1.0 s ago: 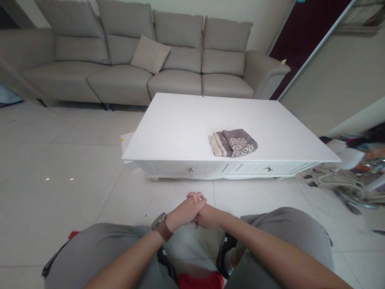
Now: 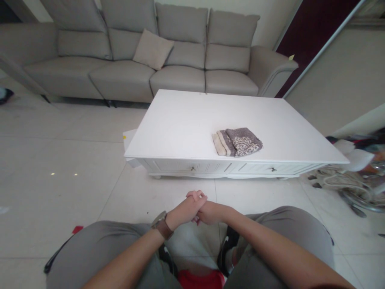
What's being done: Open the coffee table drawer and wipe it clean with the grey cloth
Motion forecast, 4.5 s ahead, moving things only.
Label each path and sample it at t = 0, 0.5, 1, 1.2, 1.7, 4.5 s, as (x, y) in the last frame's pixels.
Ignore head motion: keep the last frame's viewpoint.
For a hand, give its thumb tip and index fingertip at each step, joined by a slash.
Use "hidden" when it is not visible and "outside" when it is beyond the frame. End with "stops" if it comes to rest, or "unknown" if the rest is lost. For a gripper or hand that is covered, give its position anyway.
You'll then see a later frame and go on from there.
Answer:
right hand: (197, 218)/(197, 224) (197, 218)/(197, 224) (196, 217)/(196, 222) (197, 217)/(196, 221) (198, 218)/(195, 222) (192, 211)/(184, 206)

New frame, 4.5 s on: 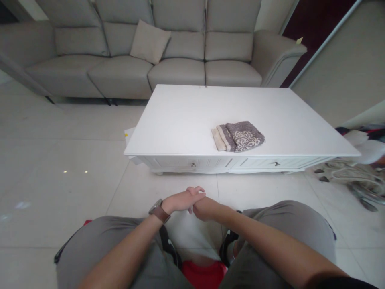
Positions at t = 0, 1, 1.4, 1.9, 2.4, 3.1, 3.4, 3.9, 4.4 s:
white-fronted wooden drawer: (192, 164) (193, 166) (195, 171) (195, 179) (193, 182) (190, 191) (188, 193) (185, 192) (181, 201)
left hand: (205, 194)/(205, 196) (200, 179)/(198, 169) (198, 195)/(196, 182) (197, 211)/(197, 196) (196, 216)/(197, 200) (199, 231)/(199, 213) (201, 236)/(200, 218) (198, 247)/(198, 226) (185, 234)/(190, 223)
right hand: (192, 207)/(184, 202) (208, 187)/(199, 183) (208, 182)/(203, 177) (209, 193)/(206, 192) (209, 196)/(205, 195) (212, 213)/(208, 210) (222, 232)/(214, 221) (222, 218)/(214, 206) (236, 154)/(225, 139)

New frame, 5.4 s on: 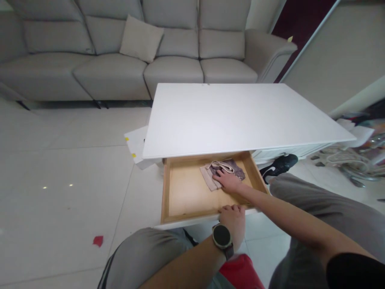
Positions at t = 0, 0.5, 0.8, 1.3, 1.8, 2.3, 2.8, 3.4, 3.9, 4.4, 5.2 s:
grey patterned cloth: (222, 173) (221, 170) (201, 171) (187, 178) (195, 174) (234, 167) (233, 168) stops
right hand: (222, 184)/(213, 178) (216, 184)/(212, 169) (193, 185)/(190, 169) (174, 192)/(173, 180) (187, 186)/(185, 175) (225, 172)/(226, 161) (223, 172)/(225, 163) (223, 173)/(225, 164) (223, 172)/(225, 164) (223, 173)/(226, 163) (220, 174)/(224, 164)

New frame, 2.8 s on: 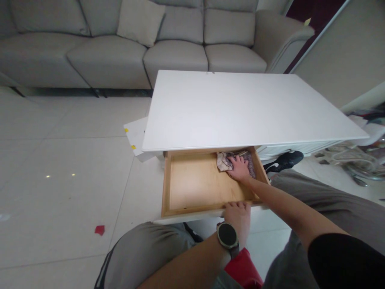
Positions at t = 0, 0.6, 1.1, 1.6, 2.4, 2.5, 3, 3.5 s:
grey patterned cloth: (235, 164) (236, 165) (235, 164) (236, 165) (234, 166) (229, 166) (188, 170) (236, 165)
left hand: (243, 212)/(244, 207) (243, 212)/(243, 207) (243, 212)/(244, 207) (241, 212)/(243, 209) (238, 211)/(241, 207) stops
right hand: (225, 168)/(228, 158) (225, 169)/(228, 159) (225, 168)/(228, 159) (225, 169)/(228, 159) (222, 169)/(227, 159) (216, 173)/(219, 160) (178, 189)/(173, 173) (229, 176)/(229, 160)

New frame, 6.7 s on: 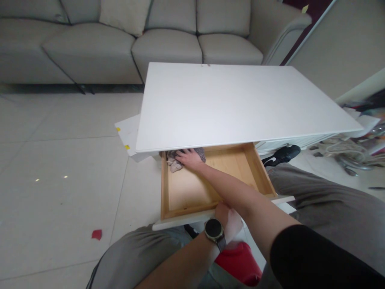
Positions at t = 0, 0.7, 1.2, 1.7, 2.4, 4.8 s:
grey patterned cloth: (183, 157) (234, 151) (201, 153) (187, 155) (234, 152) (228, 165)
left hand: (238, 217)/(237, 213) (240, 222)/(242, 210) (240, 220)/(244, 208) (240, 215)/(240, 211) (236, 216)/(242, 209) (236, 213)/(242, 207)
right hand: (180, 159)/(178, 160) (234, 151)/(230, 144) (198, 153)/(192, 149) (182, 158)/(178, 156) (231, 155)/(229, 149) (226, 167)/(223, 157)

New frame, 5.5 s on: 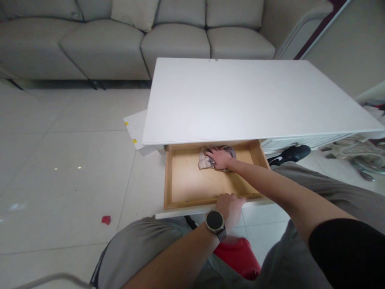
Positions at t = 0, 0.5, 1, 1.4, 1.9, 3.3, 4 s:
grey patterned cloth: (216, 157) (187, 158) (204, 158) (234, 158) (233, 164) (180, 155) (239, 153)
right hand: (215, 165)/(205, 154) (178, 165)/(174, 158) (201, 165)/(195, 157) (229, 160)/(226, 150) (230, 174)/(226, 156) (177, 159)/(172, 149) (237, 157)/(233, 150)

